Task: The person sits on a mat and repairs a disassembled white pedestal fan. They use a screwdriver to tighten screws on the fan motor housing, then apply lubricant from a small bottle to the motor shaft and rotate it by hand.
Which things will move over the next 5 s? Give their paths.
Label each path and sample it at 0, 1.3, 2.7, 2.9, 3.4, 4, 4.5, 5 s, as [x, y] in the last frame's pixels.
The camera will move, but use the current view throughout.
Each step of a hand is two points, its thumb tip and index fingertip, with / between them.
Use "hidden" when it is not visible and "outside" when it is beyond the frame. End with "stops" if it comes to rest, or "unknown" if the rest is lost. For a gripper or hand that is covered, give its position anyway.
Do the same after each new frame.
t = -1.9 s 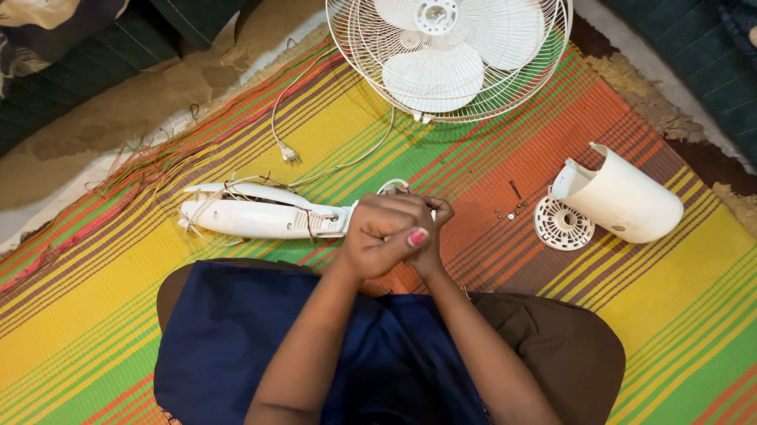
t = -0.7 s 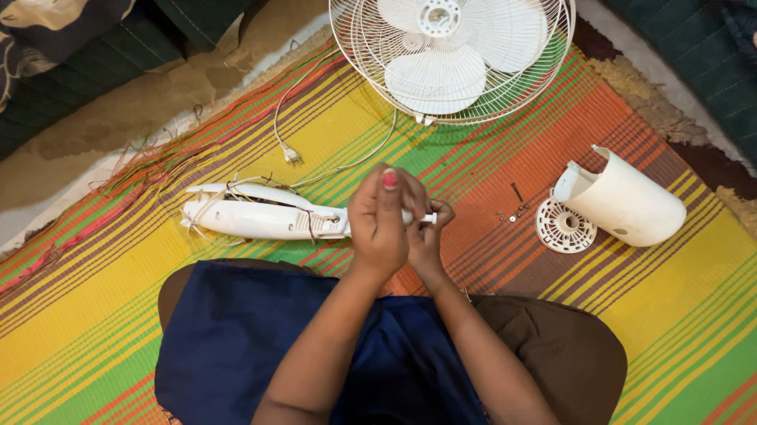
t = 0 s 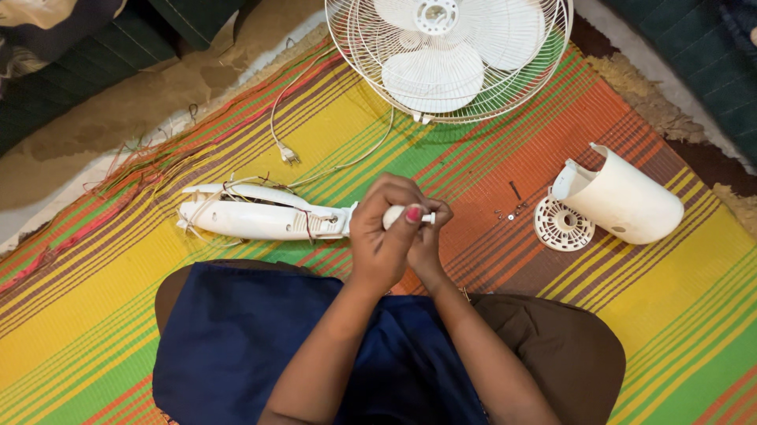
screwdriver with white-capped red and black handle: [396, 216] [396, 202] [387, 198] [386, 194] [383, 200] [384, 209] [387, 227] [401, 214]
left hand: [421, 210]/[415, 214] [381, 195]/[394, 190] [408, 191]/[376, 174] [392, 193]/[381, 172] [362, 192]/[379, 184] [376, 217]/[377, 186] [371, 214]/[397, 225] [434, 226]/[405, 198]

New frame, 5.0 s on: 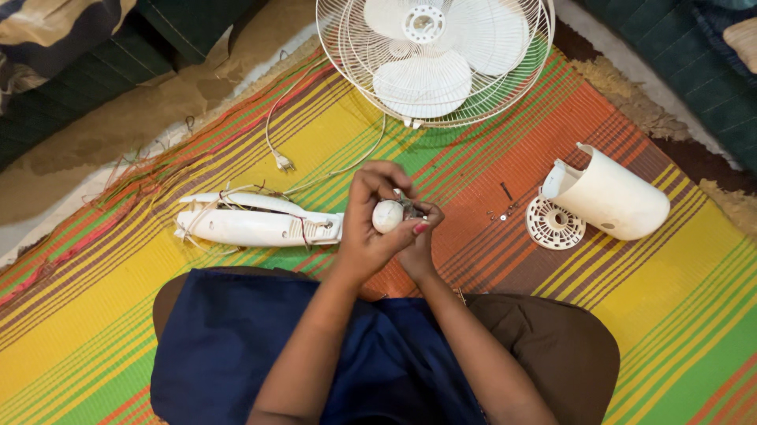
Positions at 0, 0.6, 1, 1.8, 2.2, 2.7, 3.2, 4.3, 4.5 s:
screwdriver with white-capped red and black handle: [393, 214] [392, 203] [403, 200] [409, 195] [393, 207] [391, 210] [377, 212] [380, 204] [382, 197]
left hand: [425, 225]/[396, 198] [392, 218]/[382, 183] [427, 205]/[396, 177] [410, 217]/[410, 201] [424, 215]/[388, 205] [386, 232]/[375, 210] [387, 227]/[354, 198] [374, 215]/[346, 190] [363, 205]/[365, 177]
right hand: [388, 225]/[418, 208] [400, 218]/[420, 205] stops

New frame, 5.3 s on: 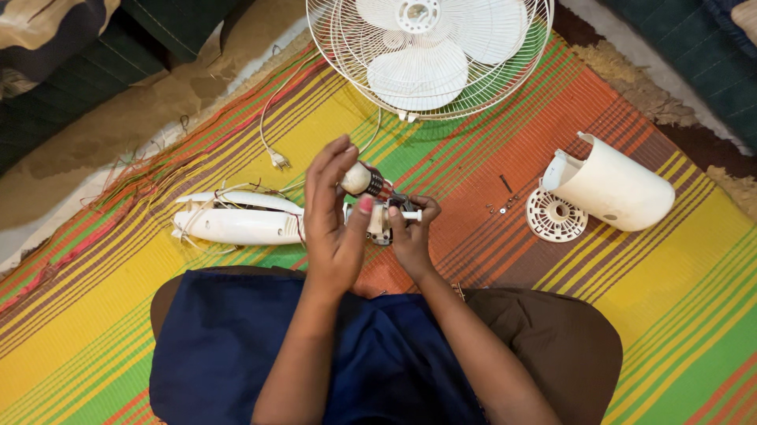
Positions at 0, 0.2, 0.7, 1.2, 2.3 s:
screwdriver with white-capped red and black handle: [374, 185] [380, 190] [382, 206] [357, 232] hidden
left hand: [371, 200]/[352, 155] [390, 196]/[375, 161] [399, 218]/[377, 187] [349, 248]/[329, 207] [477, 275]/[486, 251]

